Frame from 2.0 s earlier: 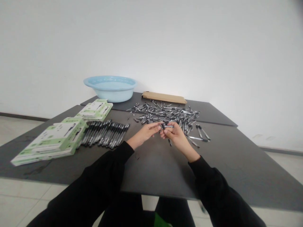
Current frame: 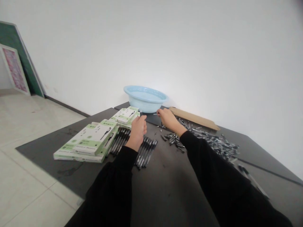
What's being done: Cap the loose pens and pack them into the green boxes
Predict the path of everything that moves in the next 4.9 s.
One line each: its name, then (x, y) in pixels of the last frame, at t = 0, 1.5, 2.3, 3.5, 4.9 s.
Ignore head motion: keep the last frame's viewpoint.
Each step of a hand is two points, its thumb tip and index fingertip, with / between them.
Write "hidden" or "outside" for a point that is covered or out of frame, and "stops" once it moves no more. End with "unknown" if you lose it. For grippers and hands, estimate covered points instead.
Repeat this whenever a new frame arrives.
clear pen barrel with black grip: hidden (194, 166) (198, 171) (158, 124) (150, 117)
thin pen ink refill: (157, 113) (214, 164) (220, 170) hidden hidden
left hand: (147, 116)/(145, 120) (207, 173)/(203, 176) (210, 176)/(208, 184) (163, 117)/(166, 123) (152, 117)/(153, 123)
right hand: (159, 115)/(157, 116) (218, 161)/(208, 164) (239, 159)/(228, 167) (201, 175)/(200, 175) (162, 130)/(163, 130)

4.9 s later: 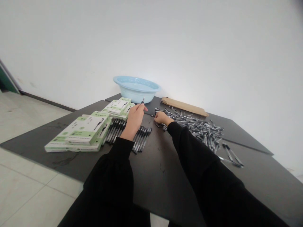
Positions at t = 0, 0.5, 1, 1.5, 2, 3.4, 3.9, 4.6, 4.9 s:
clear pen barrel with black grip: (142, 106) (147, 107) (152, 109) (176, 142) (179, 145) (188, 146) (188, 150) (185, 148) (185, 149)
small pen tip cone: hidden hidden (161, 109) (202, 138) (196, 142) (196, 143) (201, 143) stops
right hand: (156, 119)/(156, 120) (152, 120)/(153, 117) (162, 109)/(160, 110) (204, 140)/(201, 139) (197, 144)/(195, 144) (199, 142)/(194, 143) (204, 140)/(196, 143) (201, 140)/(195, 143) (201, 140)/(196, 143)

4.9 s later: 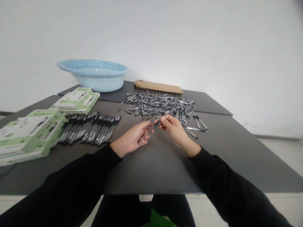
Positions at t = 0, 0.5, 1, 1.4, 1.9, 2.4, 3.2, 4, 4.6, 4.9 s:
clear pen barrel with black grip: (149, 131) (151, 133) (150, 132) (149, 132) (152, 129) (151, 125) (125, 112) (128, 114) (132, 117) (132, 118)
left hand: (152, 124)/(153, 127) (155, 127)/(159, 133) (154, 126)/(155, 133) (154, 122)/(156, 131) (154, 128)/(157, 133) (153, 124)/(153, 129) (129, 113)/(129, 118) (129, 116)/(131, 119) (132, 119)/(133, 123) (133, 119)/(133, 124)
right hand: (161, 118)/(160, 122) (161, 117)/(159, 122) (160, 118)/(161, 123) (161, 118)/(161, 123) (162, 117)/(164, 123) (160, 117)/(160, 121) (147, 119)/(145, 118) (151, 114)/(151, 114) stops

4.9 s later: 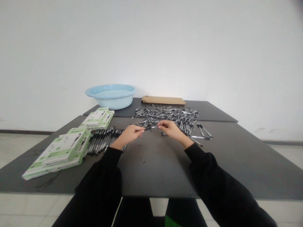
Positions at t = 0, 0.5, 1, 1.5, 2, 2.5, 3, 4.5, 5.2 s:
clear pen barrel with black grip: (143, 130) (144, 130) (145, 131) (146, 130) (107, 130) (105, 135) hidden hidden hidden
clear and black pen cap: (156, 127) (157, 126) (154, 129) (153, 129) (115, 124) hidden hidden hidden hidden
clear pen barrel with black grip: hidden hidden hidden hidden hidden hidden hidden (173, 134) (161, 128)
left hand: (144, 131)/(144, 136) (144, 131)/(145, 134) (146, 132)/(147, 133) (146, 132)/(147, 136) (107, 128)/(106, 133) (107, 137)/(104, 139) unknown
right hand: (159, 127)/(158, 127) (159, 126)/(158, 126) (157, 128)/(155, 129) (156, 127)/(157, 131) (158, 125)/(159, 131) (157, 127)/(156, 134) (164, 123)/(164, 129) (177, 134)/(178, 138) (170, 132)/(172, 125)

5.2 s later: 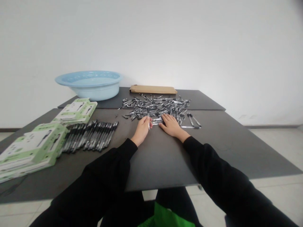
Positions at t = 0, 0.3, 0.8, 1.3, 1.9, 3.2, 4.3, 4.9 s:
clear pen barrel with black grip: (149, 120) (149, 119) (145, 116) (148, 117) (146, 116) (150, 118) (157, 123) (157, 123)
thin pen ink refill: hidden hidden hidden hidden hidden (158, 117) (177, 100) (177, 100)
left hand: (150, 117)/(152, 121) (149, 118)/(152, 122) (146, 116)/(148, 119) (148, 117)/(150, 121) (147, 116)/(149, 120) (150, 118)/(152, 122) (157, 123)/(160, 126) (157, 123)/(160, 126)
right hand: (159, 124)/(161, 116) (160, 124)/(162, 114) (160, 125)/(162, 117) (159, 126)/(161, 117) (160, 118)/(158, 119) (158, 116)/(158, 117) (181, 94)/(181, 97) (181, 94)/(180, 97)

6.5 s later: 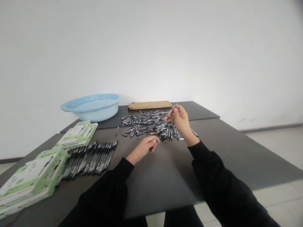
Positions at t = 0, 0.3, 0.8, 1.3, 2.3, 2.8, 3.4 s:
clear pen barrel with black grip: (154, 141) (154, 140) (143, 130) (138, 124) (98, 152) (96, 158) (120, 150)
thin pen ink refill: (171, 112) (169, 113) (151, 126) (136, 130) (100, 141) (112, 138) (126, 136)
left hand: (158, 140)/(159, 143) (158, 139)/(159, 142) (147, 130)/(148, 128) (143, 121)/(142, 121) (99, 155)/(101, 159) (96, 159)/(98, 161) (119, 153)/(123, 156)
right hand: (174, 107)/(174, 110) (170, 109)/(169, 112) (156, 125)/(154, 126) (179, 122)/(176, 121) (122, 127)/(117, 128) (119, 129)/(119, 131) (134, 122)/(131, 123)

